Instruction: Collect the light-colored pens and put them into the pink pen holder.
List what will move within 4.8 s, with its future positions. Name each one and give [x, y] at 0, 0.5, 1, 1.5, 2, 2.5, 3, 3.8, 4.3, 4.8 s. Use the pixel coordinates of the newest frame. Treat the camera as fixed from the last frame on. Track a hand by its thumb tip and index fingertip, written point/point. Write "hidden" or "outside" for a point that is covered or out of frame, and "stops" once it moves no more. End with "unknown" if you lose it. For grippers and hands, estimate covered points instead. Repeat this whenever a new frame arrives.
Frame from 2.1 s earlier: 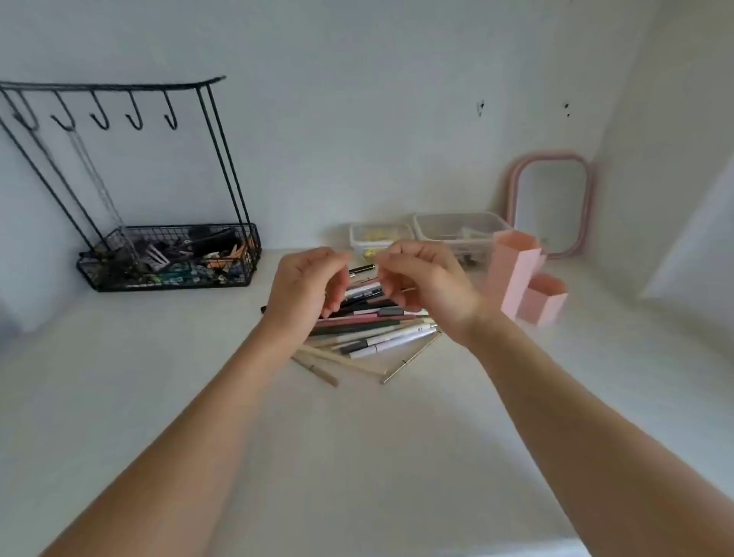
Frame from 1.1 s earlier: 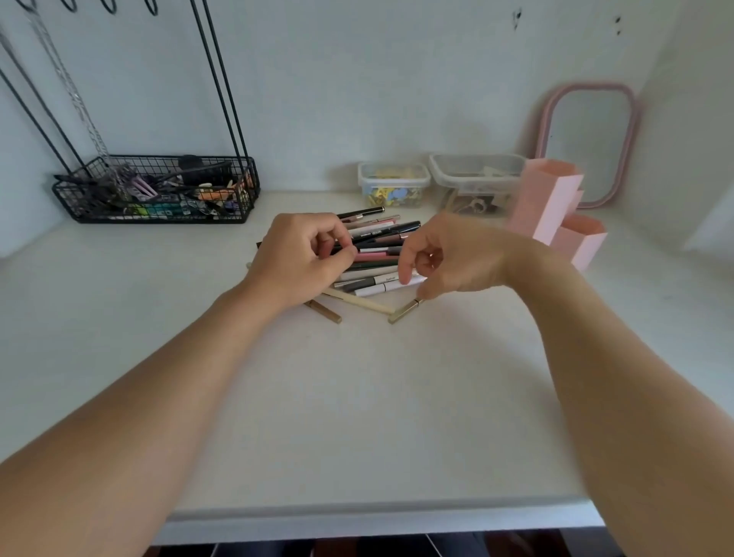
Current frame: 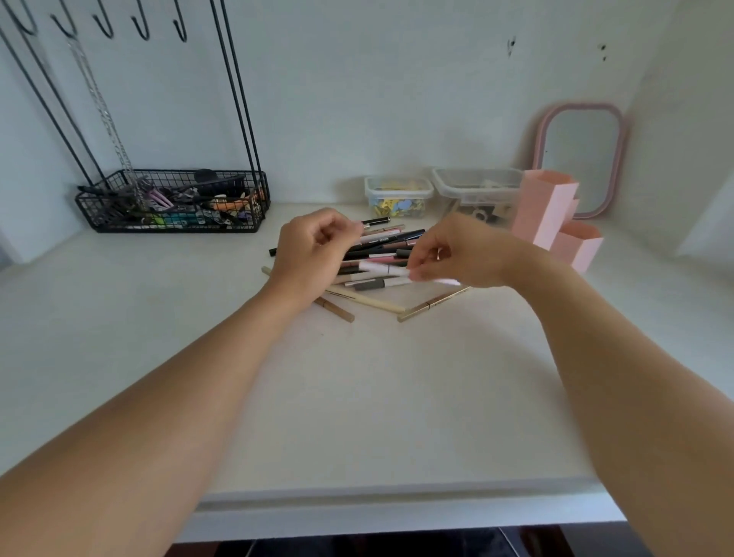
white pen: [407, 273] [366, 204] [292, 184] [355, 187] [357, 185] [311, 181] [309, 174] [377, 196] hidden hidden
pale yellow pen with clear cap: [364, 299] [364, 299] [335, 288] [380, 199] [346, 194] [303, 190] [299, 180] [362, 200] [313, 189] [315, 192]
white pen with gray cap: [390, 281] [390, 281] [390, 281] [390, 281] [390, 281] [395, 284] [401, 226] [360, 202] [308, 184] [307, 190]
left hand: [360, 224]/[358, 240] [366, 226]/[374, 232] [301, 201]/[304, 221] [384, 210]/[373, 222] [363, 204]/[367, 224] [330, 196]/[319, 228] [339, 183]/[330, 216] [392, 235]/[390, 236] [342, 195]/[321, 225] [341, 201]/[323, 232]
right hand: [412, 276]/[413, 275] [373, 228]/[372, 230] [376, 298]/[386, 302] [374, 225]/[372, 242] [366, 242]/[372, 244] [408, 286]/[410, 280] [409, 235]/[414, 247] [373, 222]/[380, 230] [409, 277]/[407, 267] [410, 280]/[406, 277]

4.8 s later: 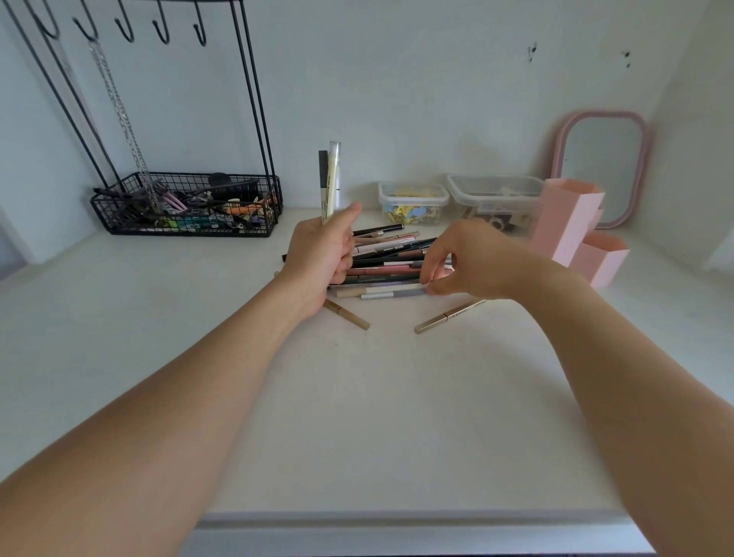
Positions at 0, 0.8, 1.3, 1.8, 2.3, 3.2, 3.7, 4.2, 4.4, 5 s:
pale yellow pen with clear cap: [331, 198] [373, 195] [386, 217] [348, 196] [316, 196] [356, 202] [386, 217] [285, 189] [281, 183] [295, 186]
white pen with gray cap: [323, 195] [361, 196] [381, 208] [344, 197] [309, 186] [348, 196] [375, 207] [301, 196] [273, 192] [286, 190]
thin silver pen: [407, 292] [396, 226] [390, 222] [356, 193] [322, 185] hidden hidden hidden hidden hidden
white pen with beige ends: [388, 288] [388, 288] [388, 288] [388, 288] [392, 287] [411, 202] [393, 195] [295, 175] [285, 174] [299, 173]
thin lavender pen: hidden hidden hidden hidden hidden [399, 287] [399, 287] [374, 286] [373, 286] [405, 204]
left hand: [358, 207]/[339, 239] [383, 193]/[384, 241] [421, 243]/[407, 255] [377, 196]/[361, 241] [354, 190]/[337, 231] [391, 200]/[388, 239] [422, 254]/[401, 257] [317, 185]/[320, 216] [312, 185]/[308, 218] [333, 178]/[331, 216]
right hand: [427, 290]/[422, 286] [399, 229]/[396, 240] [397, 230]/[392, 233] [408, 225]/[409, 235] [421, 291]/[416, 282] [405, 225]/[403, 238] [386, 241]/[385, 247] [402, 293]/[401, 290] [406, 290]/[409, 282] [417, 242]/[425, 262]

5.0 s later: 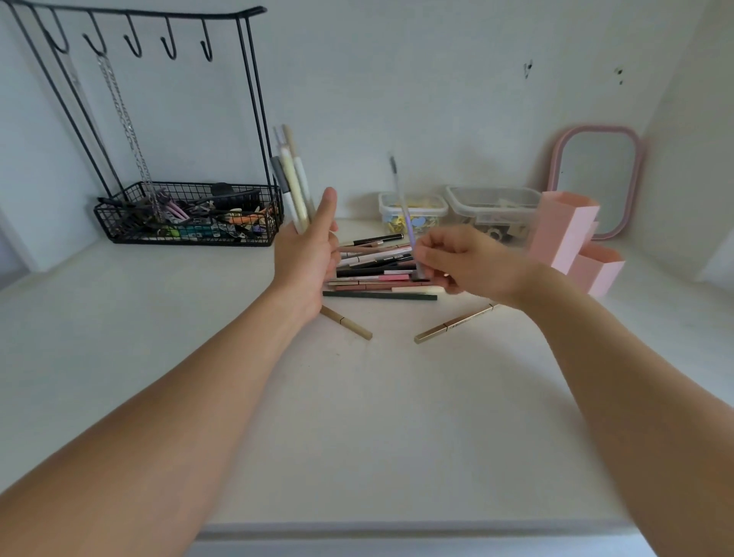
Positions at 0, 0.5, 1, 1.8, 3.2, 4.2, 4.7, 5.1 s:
pale yellow pen with clear cap: [298, 198] [357, 210] [331, 204] [342, 207] [323, 205] [363, 214] [337, 202] hidden
white pen with gray cap: [289, 202] [342, 216] [322, 206] [334, 209] [316, 207] [353, 214] [328, 206] [321, 208]
white pen with beige ends: [305, 188] [368, 202] hidden hidden hidden hidden hidden hidden
thin lavender pen: [406, 216] [375, 227] [344, 199] [354, 203] hidden hidden hidden hidden
slim cream pen: [415, 289] [415, 289] [415, 289] [413, 238] hidden hidden hidden hidden
dark green pencil: [380, 295] [380, 295] [380, 295] [380, 295] [379, 305] [380, 234] [354, 216] [350, 213]
bunch of light-colored pens: hidden hidden hidden hidden [324, 213] [365, 219] [337, 213] [334, 215]
left hand: [335, 191]/[333, 227] [392, 233]/[386, 247] [368, 211]/[345, 241] [380, 215]/[356, 252] [362, 215]/[343, 239] [412, 231]/[395, 246] [367, 206]/[362, 226] [372, 214]/[359, 232]
right hand: [417, 253]/[424, 272] [377, 264]/[380, 273] [435, 286]/[436, 282] [415, 251]/[416, 258] [397, 311]/[404, 302] [388, 252]/[383, 255] [414, 242]/[417, 248] [457, 288]/[460, 275]

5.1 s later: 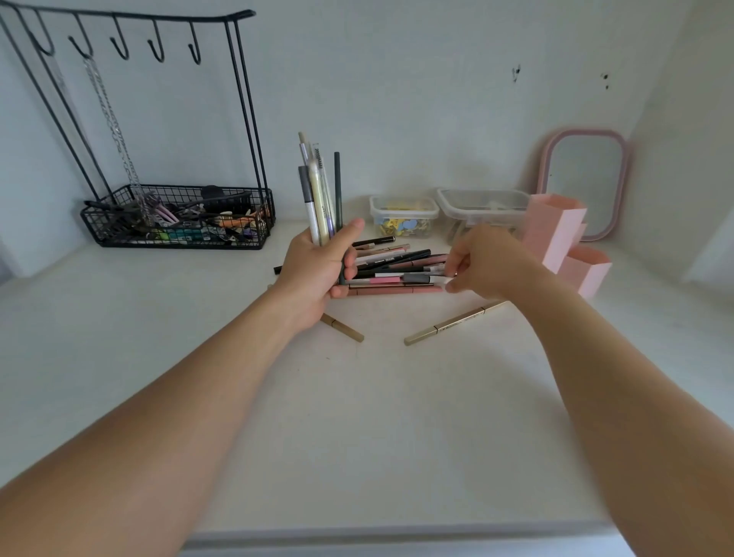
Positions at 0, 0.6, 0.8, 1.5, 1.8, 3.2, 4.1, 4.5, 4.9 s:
white pen with gray cap: [311, 211] [331, 216] [340, 218] hidden hidden hidden hidden hidden hidden
dark green pencil: [339, 216] [355, 215] [368, 218] [368, 204] [335, 199] [360, 190] hidden hidden hidden
white pen with gray cap: [436, 279] [402, 229] [397, 227] [364, 224] [328, 210] hidden hidden hidden hidden
dusty rose pencil: [393, 291] [393, 291] [393, 291] [393, 291] [384, 291] [356, 221] [340, 204] [359, 205] [373, 208]
slim silver-gray pen: hidden hidden hidden hidden hidden hidden [416, 258] [396, 226] [377, 228]
bunch of light-colored pens: [323, 218] [344, 222] [355, 224] [356, 225] [320, 217] [342, 222] [325, 220] [343, 226] [354, 226]
left hand: [362, 218]/[349, 235] [380, 230]/[367, 257] [402, 238]/[380, 262] [391, 245]/[375, 259] [358, 216]/[337, 237] [376, 234]/[365, 251] [360, 228]/[346, 239] [386, 229]/[369, 252] [387, 225]/[377, 259]
right hand: [448, 290]/[450, 278] [405, 234]/[405, 237] [399, 231]/[399, 238] [392, 237]/[394, 245] [415, 292]/[414, 287] [373, 264]/[372, 263] [439, 274]/[439, 266] [391, 246]/[392, 247] [379, 256]/[376, 254]

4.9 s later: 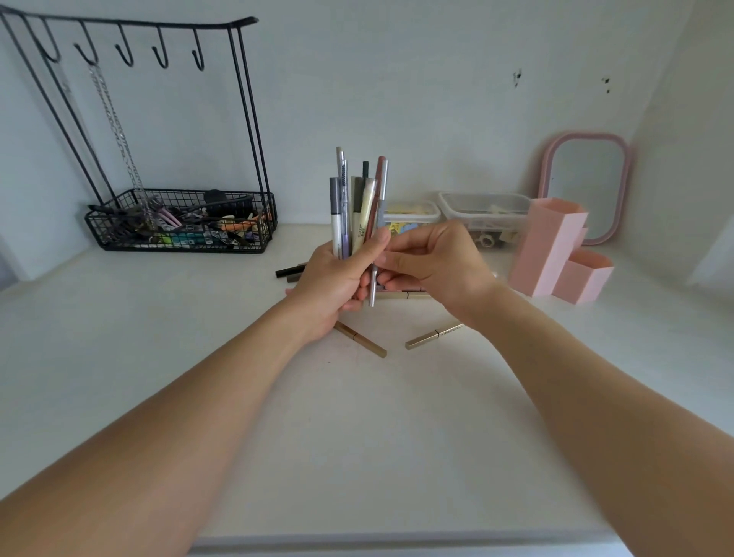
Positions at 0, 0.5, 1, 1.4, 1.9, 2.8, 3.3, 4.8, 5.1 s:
dusty rose pencil: [374, 212] [361, 210] [343, 202] hidden hidden hidden hidden hidden hidden
slim silver-gray pen: [378, 232] [360, 238] [354, 231] [346, 218] hidden hidden hidden hidden hidden
pink pen: hidden hidden [419, 270] [432, 269] [393, 228] hidden hidden hidden hidden
bunch of light-colored pens: [356, 230] [342, 230] [332, 226] [329, 223] [348, 224] [420, 226] [536, 280] [646, 185] [642, 207]
left hand: [389, 229]/[379, 263] [372, 238]/[362, 254] [365, 223]/[360, 237] [372, 238]/[351, 245] [385, 226]/[393, 251] [412, 281]/[421, 272] [443, 294]/[434, 268] [429, 297]/[429, 288] [427, 296]/[428, 289]
right hand: [380, 260]/[378, 258] [398, 264]/[402, 248] [448, 293]/[442, 287] [452, 266]/[447, 269] [391, 242]/[386, 252] [371, 231]/[371, 244] [483, 274]/[497, 298] [608, 179]/[606, 194] [584, 214]/[590, 226]

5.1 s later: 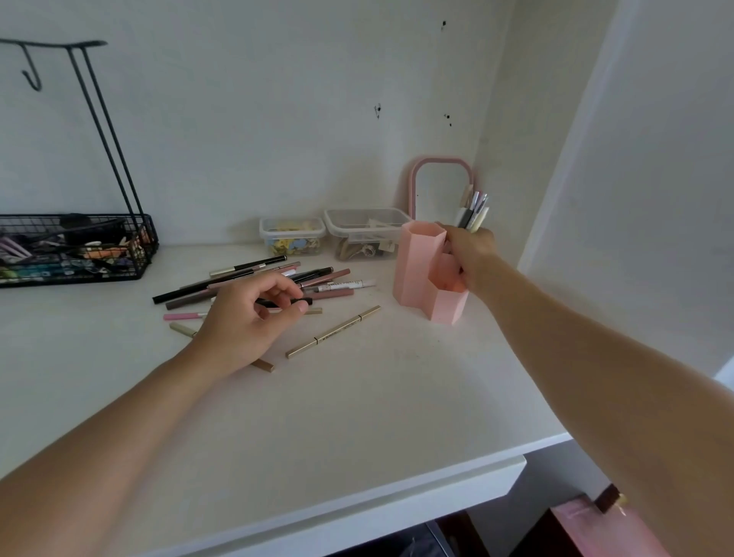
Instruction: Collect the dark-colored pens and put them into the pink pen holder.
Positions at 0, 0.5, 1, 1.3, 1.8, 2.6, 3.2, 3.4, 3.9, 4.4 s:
bunch of light-colored pens: [469, 221] [456, 234] stops
black pen: [284, 302] [284, 302] [284, 302] [284, 302] [279, 304] [213, 240] [199, 244] [201, 245] [220, 251] [220, 252]
white printed pen: [341, 286] [341, 286] [341, 286] [341, 286] [341, 286] [341, 286] [341, 286] [341, 286] [351, 305] [364, 303]
left hand: [303, 308]/[302, 302] [302, 307]/[301, 301] [257, 291]/[256, 283] [244, 303]/[247, 297] [250, 294]/[242, 285] [220, 252]/[238, 268] [212, 242]/[209, 280] [216, 246]/[227, 282] [235, 254]/[241, 278] [234, 254]/[242, 278]
right hand: [432, 227]/[439, 236] [438, 213]/[462, 213] [294, 279]/[287, 274] [302, 293]/[298, 291] [300, 301]/[295, 299] [313, 262]/[309, 256] [354, 288]/[335, 292] [350, 288]/[333, 293] [333, 287]/[326, 294] [335, 298]/[331, 299]

